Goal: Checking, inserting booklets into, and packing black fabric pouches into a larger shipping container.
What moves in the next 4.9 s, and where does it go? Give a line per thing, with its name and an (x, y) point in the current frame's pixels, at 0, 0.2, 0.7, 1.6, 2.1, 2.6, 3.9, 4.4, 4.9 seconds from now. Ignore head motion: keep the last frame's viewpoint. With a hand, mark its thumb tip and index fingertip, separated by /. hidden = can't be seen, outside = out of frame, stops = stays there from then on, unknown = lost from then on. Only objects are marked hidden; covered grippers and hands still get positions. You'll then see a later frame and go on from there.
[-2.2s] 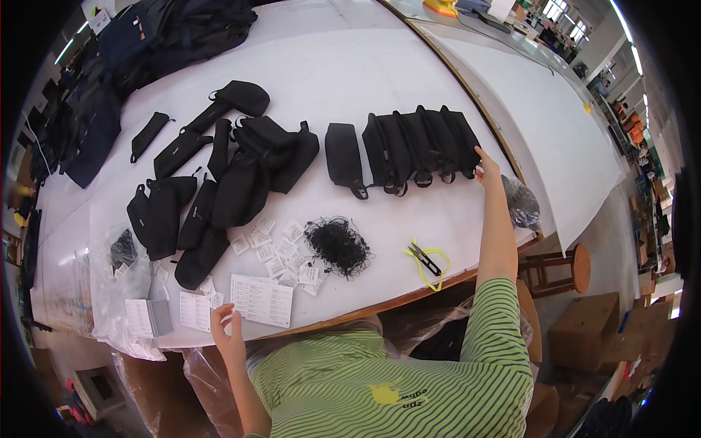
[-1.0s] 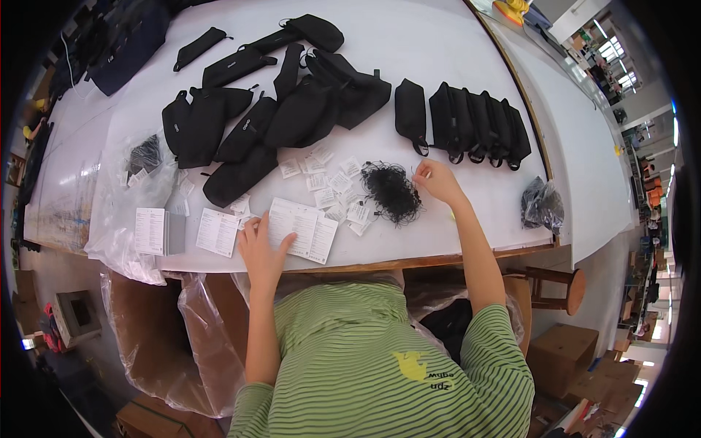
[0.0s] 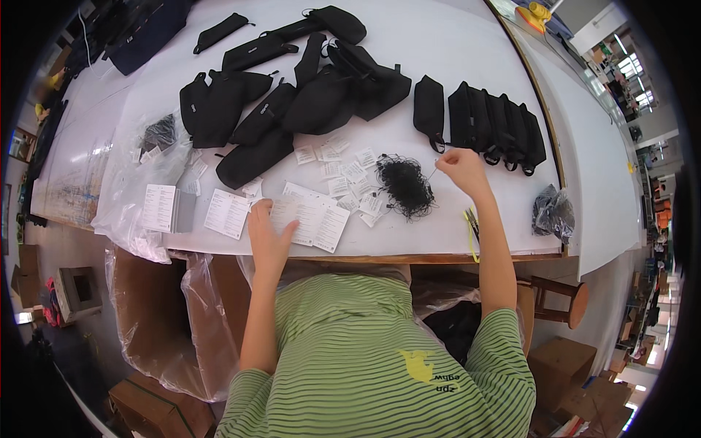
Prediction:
black fabric zip pouch: (254, 160) (254, 160) (254, 160) (254, 160) (254, 160) (254, 160) (290, 176) (312, 175) (307, 198)
printed hang-tag booklet: (289, 216) (302, 223) (321, 231) (328, 250) (334, 256) (339, 280) (354, 250) (370, 246) (341, 234)
thin black tag string: (430, 175) (445, 164) (387, 206) (352, 218) (353, 242) (348, 256) (360, 233) (378, 233) (332, 243)
left hand: (294, 221)/(275, 206) (301, 225)/(287, 215) (329, 237)/(315, 214) (338, 245)/(335, 231) (341, 259)/(338, 248) (343, 257)/(343, 255) (250, 169)/(250, 158) (328, 224)/(343, 212) (318, 251)/(309, 239)
right hand: (439, 164)/(443, 165) (470, 144)/(471, 145) (402, 190)/(404, 196) (351, 235)/(357, 229) (353, 245)/(358, 234) (352, 262)/(355, 254) (369, 248)/(368, 249) (383, 249)/(382, 251) (344, 244)/(345, 240)

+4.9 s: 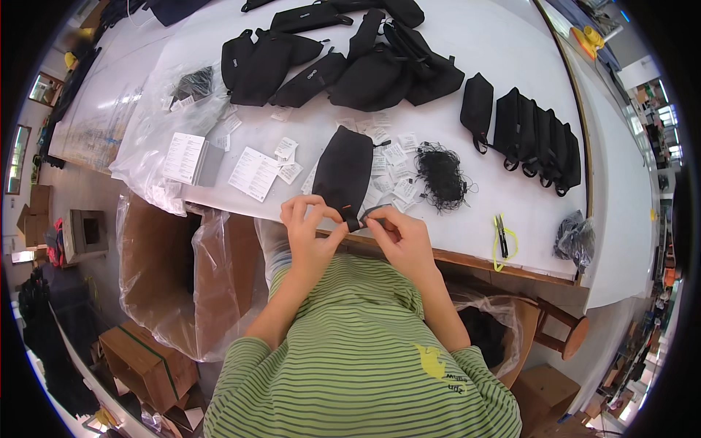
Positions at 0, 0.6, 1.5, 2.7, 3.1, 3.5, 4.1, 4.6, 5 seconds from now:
black fabric zip pouch: (344, 171) (344, 177) (343, 178) (352, 187) (351, 179) (353, 178) (357, 163) (359, 162) (346, 173)
printed hang-tag booklet: (372, 215) (372, 227) (372, 227) (402, 236) (416, 203) (397, 224) (402, 218) (388, 200) (469, 218)
thin black tag string: (360, 222) (357, 218) (372, 232) (399, 234) (422, 221) (419, 224) (406, 189) (405, 187) (436, 196)
left hand: (344, 227)/(338, 214) (340, 216)/(336, 211) (366, 234)/(362, 236) (347, 179)/(375, 180) (330, 186)/(339, 175) (332, 184)/(339, 172) (344, 167)/(343, 154) (348, 165)/(346, 159) (329, 181)/(325, 170)
right hand: (373, 225)/(374, 221) (380, 224)/(378, 218) (381, 230)/(381, 218) (419, 234)/(427, 223) (445, 221)/(451, 212) (439, 222)/(441, 216) (408, 230)/(418, 206) (401, 206)/(412, 197) (482, 218)/(458, 195)

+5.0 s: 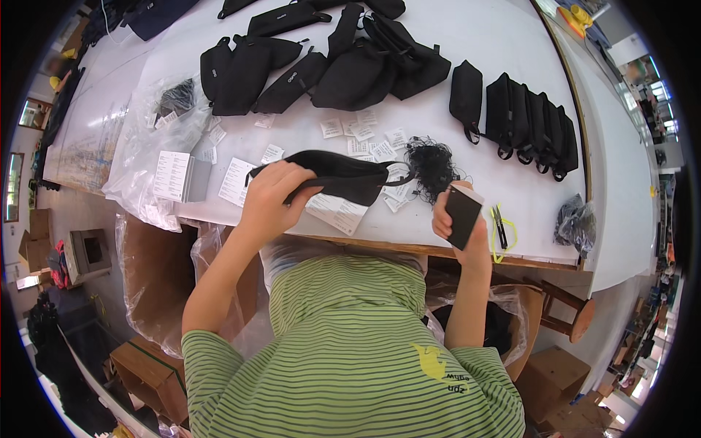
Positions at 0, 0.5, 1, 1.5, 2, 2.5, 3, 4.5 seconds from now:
black fabric zip pouch: (334, 178) (353, 276) (357, 284) (355, 279) (353, 278) (369, 244) (418, 222) (405, 194)
printed hang-tag booklet: (463, 217) (481, 198) (434, 179) (463, 181) (456, 176) (455, 185) (432, 216) (413, 197)
thin black tag string: (427, 197) (432, 231) (425, 239) (427, 230) (423, 224) (451, 225) hidden hidden
left hand: (316, 188)/(312, 178) (334, 297)/(328, 285) (350, 305)/(340, 298) (345, 287)/(340, 285) (341, 282)/(337, 275) (354, 257)/(352, 244) (413, 248)/(419, 239) (397, 201)/(390, 162)
right hand: (476, 217)/(451, 193) (479, 195)/(475, 195) (443, 172)/(433, 195) (470, 174)/(456, 197) (469, 183)/(452, 185) (457, 192)/(461, 208) (445, 234)/(448, 224) (433, 226)/(437, 216)

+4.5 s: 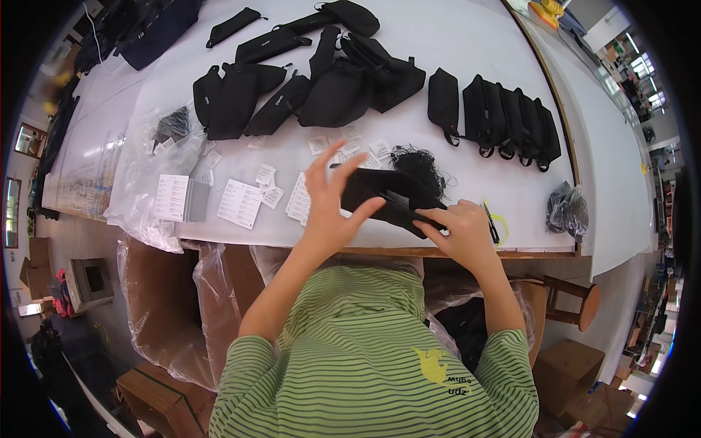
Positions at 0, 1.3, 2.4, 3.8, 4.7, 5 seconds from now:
black fabric zip pouch: (389, 198) (331, 202) (357, 226) (347, 229) (325, 214) (331, 215)
left hand: (381, 205)/(370, 169) (326, 198)/(319, 185) (356, 210)/(362, 206) (340, 203)/(353, 203) (327, 226)/(338, 218) (338, 240)/(347, 225)
right hand: (418, 225)/(421, 215) (379, 207)/(374, 192) (376, 195)/(380, 193) (359, 222)/(365, 220) (360, 234)/(361, 227) (362, 248)/(361, 240)

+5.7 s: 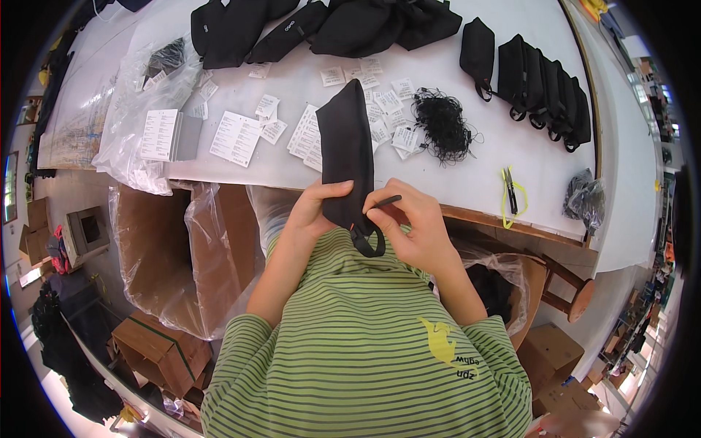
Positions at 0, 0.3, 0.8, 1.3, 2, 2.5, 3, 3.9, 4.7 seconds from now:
black fabric zip pouch: (346, 155) (362, 169) (366, 176) (345, 156) (341, 141) (341, 156) (347, 171) (385, 163) (586, 115)
left hand: (344, 183)/(360, 170) (361, 201)/(374, 176) (353, 197)/(371, 176) (337, 169)/(355, 169) (330, 154)/(339, 139) (301, 132)/(296, 122) (283, 136)/(292, 122) (337, 160)/(335, 150) (313, 150)/(309, 126)
right hand: (371, 214)/(374, 208) (383, 182)/(389, 177) (395, 158)/(399, 156) (354, 216)/(357, 210) (371, 196)/(382, 165) (388, 189)/(389, 166) (397, 183)/(389, 163) (415, 167)/(413, 154) (583, 135)/(577, 134)

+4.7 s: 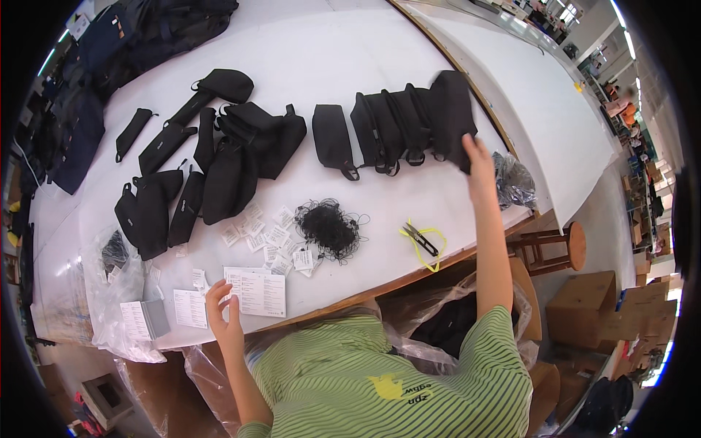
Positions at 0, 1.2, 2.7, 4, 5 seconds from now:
black fabric zip pouch: (452, 118) (460, 119) (460, 119) (460, 105) (405, 57)
black fabric zip pouch: (332, 138) (332, 138) (355, 123) (351, 132) (287, 134)
bunch of black fabric pouches: (396, 127) (396, 127) (396, 127) (410, 129) (348, 106)
left hand: (241, 302)/(230, 286) (252, 303)/(237, 289) (276, 290)/(283, 282) (375, 133)/(337, 138) (320, 129)/(301, 129)
right hand: (460, 139)/(460, 137) (416, 122)/(415, 107) (362, 155)/(352, 132) (452, 124)/(452, 127) (401, 115)/(401, 118)

